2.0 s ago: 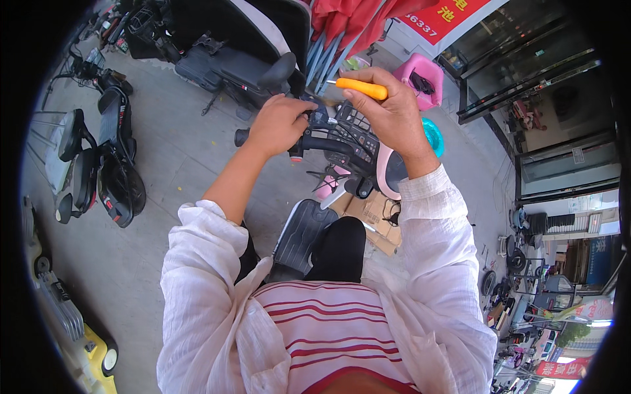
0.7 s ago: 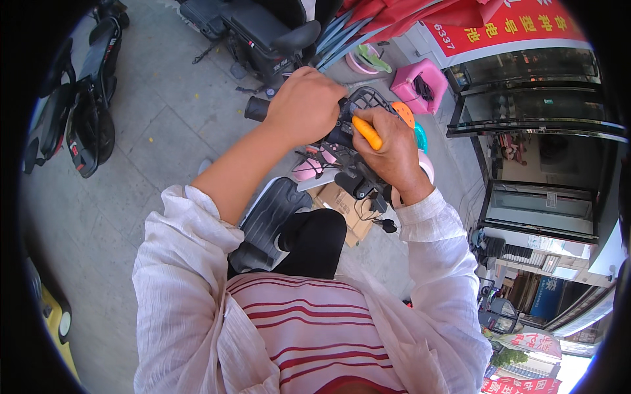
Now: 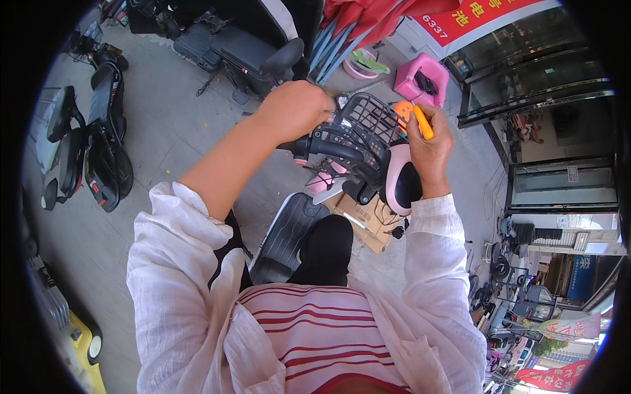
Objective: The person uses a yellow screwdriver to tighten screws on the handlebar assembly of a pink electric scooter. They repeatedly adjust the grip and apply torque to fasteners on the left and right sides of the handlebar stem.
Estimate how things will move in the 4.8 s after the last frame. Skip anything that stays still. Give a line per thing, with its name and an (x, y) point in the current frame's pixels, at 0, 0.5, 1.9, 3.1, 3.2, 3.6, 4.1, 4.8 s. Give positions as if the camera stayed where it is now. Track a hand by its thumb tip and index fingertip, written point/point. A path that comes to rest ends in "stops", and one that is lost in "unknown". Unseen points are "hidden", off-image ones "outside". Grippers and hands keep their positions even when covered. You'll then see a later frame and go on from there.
yellow-handled screwdriver: (423, 122) (424, 125) (418, 123) (416, 122) (417, 124) (408, 119) stops
left hand: (323, 119)/(322, 113) (319, 114)/(322, 114) (323, 115)/(328, 111) (339, 117)/(334, 109) (355, 129)/(351, 107) (287, 51)/(282, 47) (311, 108)/(313, 103) (313, 108)/(318, 102)

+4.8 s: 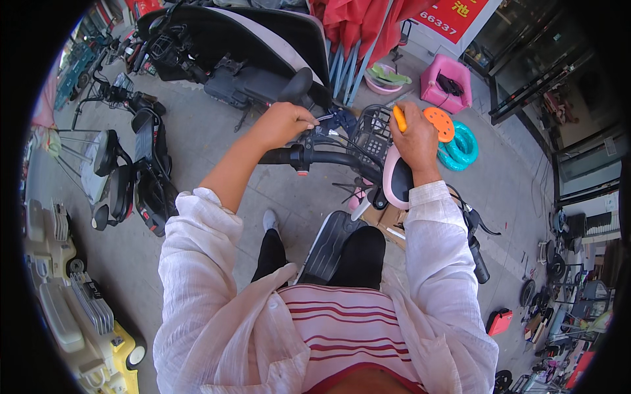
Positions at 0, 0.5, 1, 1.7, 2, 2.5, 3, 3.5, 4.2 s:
left hand: (310, 126)/(315, 121) (312, 127)/(317, 123) (310, 119)/(315, 115) (303, 134)/(312, 124) (302, 136)/(308, 126) (298, 132)/(305, 119) (297, 132)/(302, 119) (298, 135)/(306, 129) (302, 136)/(310, 125)

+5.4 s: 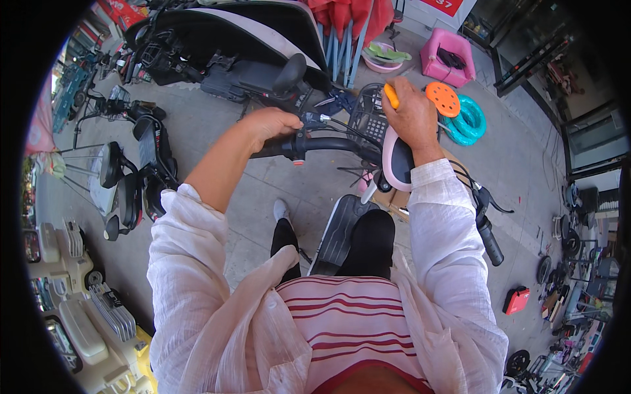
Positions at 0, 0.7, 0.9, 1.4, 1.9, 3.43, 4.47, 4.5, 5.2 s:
yellow-handled screwdriver: (391, 96) (392, 96) (391, 96) (391, 96) (391, 97) (300, 76) (268, 102) (268, 100) (242, 114)
left hand: (299, 124)/(306, 131) (303, 123)/(308, 131) (302, 124)/(307, 132) (303, 124)/(307, 132) (306, 122)/(308, 131) (312, 120)/(308, 135) (311, 116)/(316, 113) (313, 115)/(318, 111) (294, 124)/(298, 118)
right hand: (383, 93)/(392, 85) (384, 95)/(393, 86) (383, 94)/(392, 86) (383, 94)/(393, 87) (383, 94)/(393, 87) (322, 43)/(288, 68) (274, 59)/(264, 99) (271, 59)/(263, 100) (234, 62)/(241, 109)

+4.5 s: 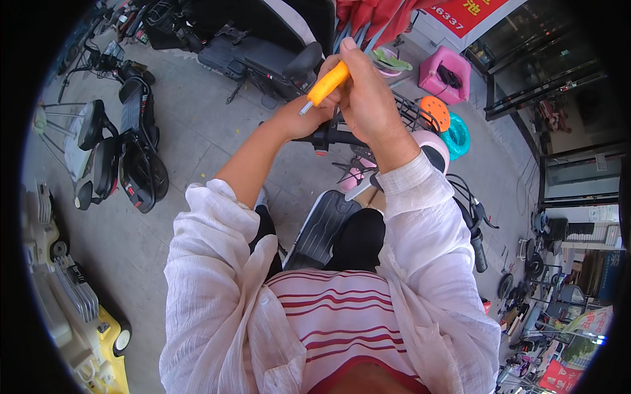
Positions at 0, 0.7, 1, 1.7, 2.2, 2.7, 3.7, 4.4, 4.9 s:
yellow-handled screwdriver: (328, 84) (293, 89) (305, 82) (332, 97) (332, 97) (333, 93) (336, 86) (321, 58) (320, 78)
left hand: (337, 108)/(339, 104) (317, 112)/(320, 107) (322, 88)/(326, 42) (341, 91)/(338, 90) (352, 86)/(341, 85) (353, 66)/(325, 67) (347, 95)/(327, 72) (341, 55)/(318, 28) (313, 82)/(364, 56)
right hand: (345, 45)/(321, 81) (302, 33)/(291, 84) (341, 49)/(316, 63) (488, 228)/(491, 226) (484, 221)/(486, 220) stops

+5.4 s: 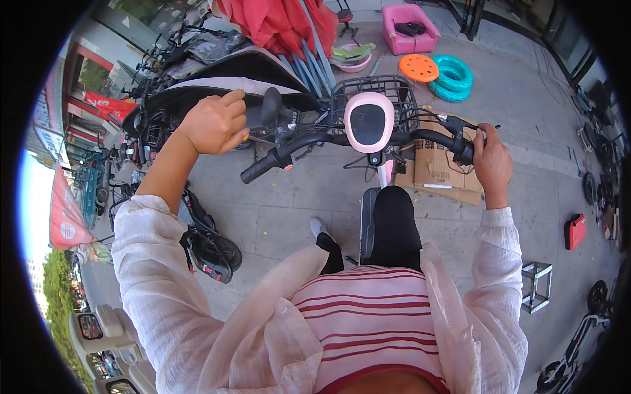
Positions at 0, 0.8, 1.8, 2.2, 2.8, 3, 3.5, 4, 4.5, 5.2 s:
yellow-handled screwdriver: (245, 138) (241, 126) (235, 119) (234, 114) (237, 118) (236, 114) (232, 118) (238, 99) (301, 128) (298, 127)
left hand: (239, 134)/(233, 125) (251, 99)/(226, 136) (236, 122)/(237, 105) (243, 108)/(230, 120) (248, 126)/(254, 116) (249, 115)/(250, 111) (261, 140)/(260, 129) (287, 132)/(289, 123) (297, 127)/(302, 122) (290, 131)/(293, 125)
right hand: (479, 131)/(481, 129) (478, 132)/(480, 128) (479, 132)/(480, 129) (479, 131)/(481, 130) (483, 132)/(484, 128) (474, 124)/(476, 114) (234, 134)/(231, 111) (237, 108)/(233, 98) (299, 135)/(291, 126) (295, 134)/(286, 128)

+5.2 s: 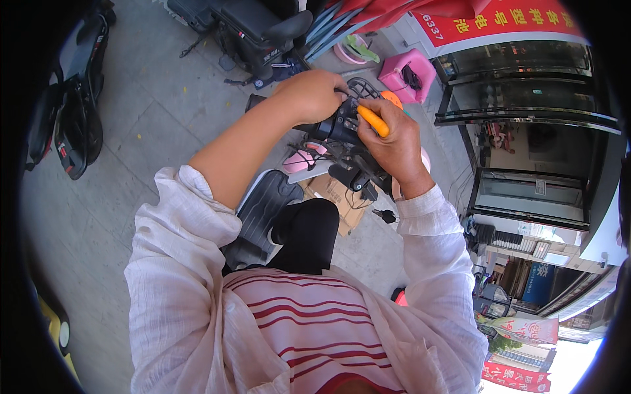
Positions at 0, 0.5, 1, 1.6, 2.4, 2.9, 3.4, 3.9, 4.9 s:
yellow-handled screwdriver: (374, 121) (373, 119) (371, 122) (369, 126) (374, 127) (370, 128) (400, 108) (391, 125) (389, 119)
left hand: (339, 99)/(339, 92) (337, 98)/(338, 93) (338, 99)/(339, 93) (338, 99)/(339, 93) (342, 101)/(342, 96) (339, 100)/(340, 94) (355, 108)/(336, 97) (336, 84)/(342, 95) (329, 95)/(337, 90)
right hand: (360, 120)/(361, 106) (362, 116)/(367, 102) (356, 122)/(362, 107) (354, 123)/(360, 109) (359, 125)/(366, 111) (356, 121)/(363, 107) (389, 102)/(399, 94) (376, 116)/(387, 107) (380, 110)/(389, 103)

